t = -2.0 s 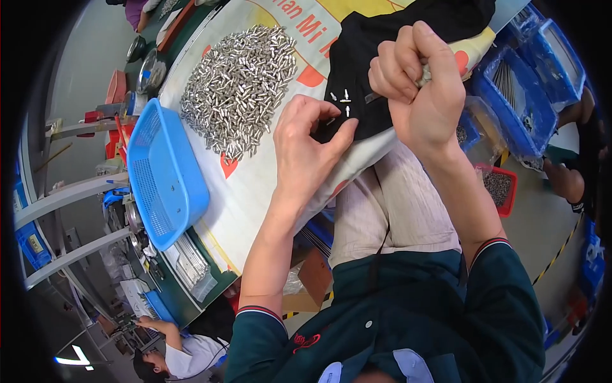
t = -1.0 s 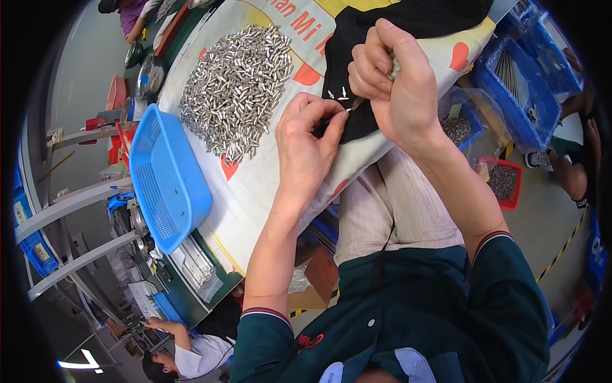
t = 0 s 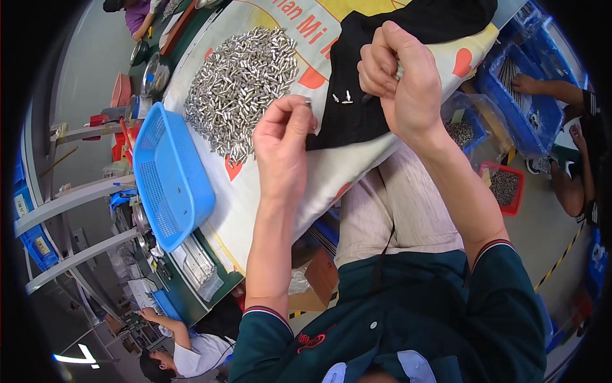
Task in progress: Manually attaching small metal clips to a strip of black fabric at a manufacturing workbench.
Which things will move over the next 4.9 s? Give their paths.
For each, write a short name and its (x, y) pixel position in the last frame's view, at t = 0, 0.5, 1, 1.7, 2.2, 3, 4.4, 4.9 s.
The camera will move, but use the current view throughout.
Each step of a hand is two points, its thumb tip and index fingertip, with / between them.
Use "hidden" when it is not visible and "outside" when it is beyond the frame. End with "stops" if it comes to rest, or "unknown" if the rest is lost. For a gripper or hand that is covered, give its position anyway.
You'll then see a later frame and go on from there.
left hand: (300, 109)/(305, 107) (338, 100)/(315, 89) (344, 103)/(331, 98) (295, 119)/(289, 114) (169, 182)/(161, 178) (281, 135)/(284, 121) (273, 181)/(262, 162) (271, 169)/(269, 168)
right hand: (383, 27)/(392, 69) (379, 26)/(388, 65) (372, 31)/(388, 71) (372, 30)/(388, 65) (370, 31)/(387, 69) (376, 38)/(386, 81) (386, 34)/(397, 76) (383, 35)/(394, 77)

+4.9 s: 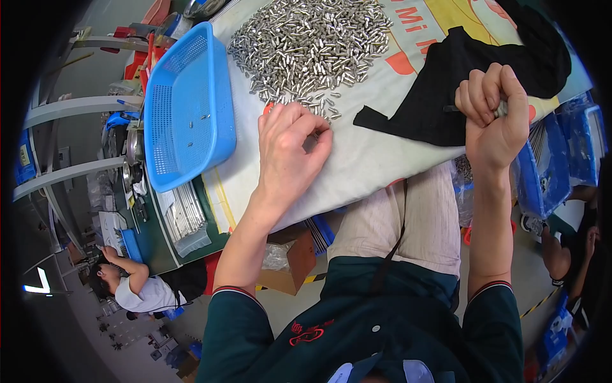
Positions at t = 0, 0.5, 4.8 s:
left hand: (322, 135)/(321, 133) (319, 131)/(319, 127) (296, 139)/(297, 133)

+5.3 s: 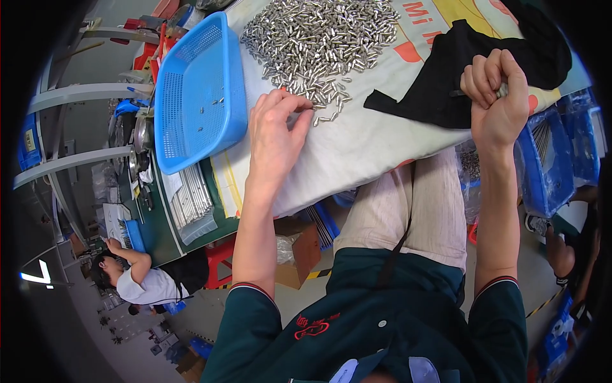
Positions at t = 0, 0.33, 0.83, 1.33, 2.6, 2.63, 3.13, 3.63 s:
metal blade tool with cloth-wrapped handle: (492, 92) (491, 91) (496, 93) (497, 93) hidden hidden (470, 87) hidden
small silver metal pin: hidden hidden (313, 108) (396, 95) (412, 101) stops
left hand: (306, 113)/(304, 109) (312, 104)/(311, 101) (305, 115)/(301, 111) (384, 100)/(379, 96) (403, 103)/(399, 100) stops

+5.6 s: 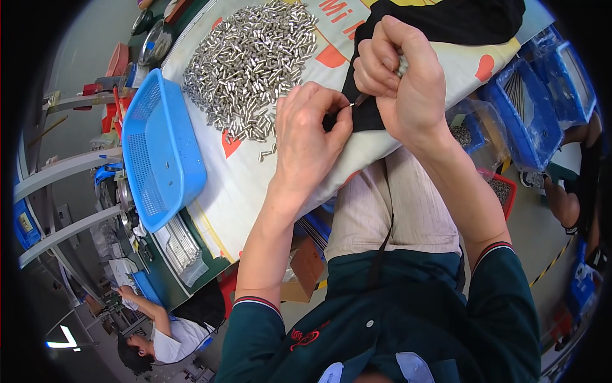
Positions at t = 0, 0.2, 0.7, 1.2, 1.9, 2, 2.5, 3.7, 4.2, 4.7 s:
small silver metal pin: (351, 104) (351, 105) (352, 105) (354, 106) (352, 118) (356, 115) hidden (308, 128) stops
left hand: (342, 112)/(339, 110) (342, 113)/(341, 110) (343, 112)/(340, 111) (345, 112)/(342, 111) (342, 125)/(337, 122) (344, 126)/(340, 121) (306, 129)/(305, 125) (259, 144)/(254, 141) (261, 136)/(260, 131) (263, 139)/(259, 138)

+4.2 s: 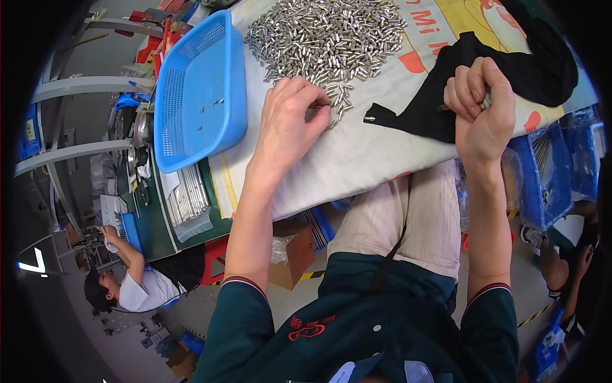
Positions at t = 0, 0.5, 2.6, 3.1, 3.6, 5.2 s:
small silver metal pin: hidden (328, 107) hidden (420, 116) (421, 114) hidden

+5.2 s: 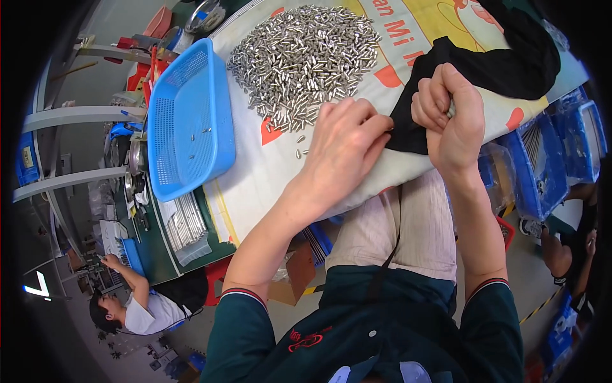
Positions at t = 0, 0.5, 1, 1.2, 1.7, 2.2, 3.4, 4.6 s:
metal blade tool with cloth-wrapped handle: (445, 111) (449, 113) (451, 117) (452, 119) (459, 121) (466, 124) (400, 57) (423, 67)
small silver metal pin: hidden hidden (354, 139) (393, 128) (401, 130) hidden hidden hidden
left hand: (376, 136)/(380, 129) (327, 129)/(329, 124) (345, 143)/(345, 139) (380, 135)/(377, 131) (390, 133)/(390, 131) unknown

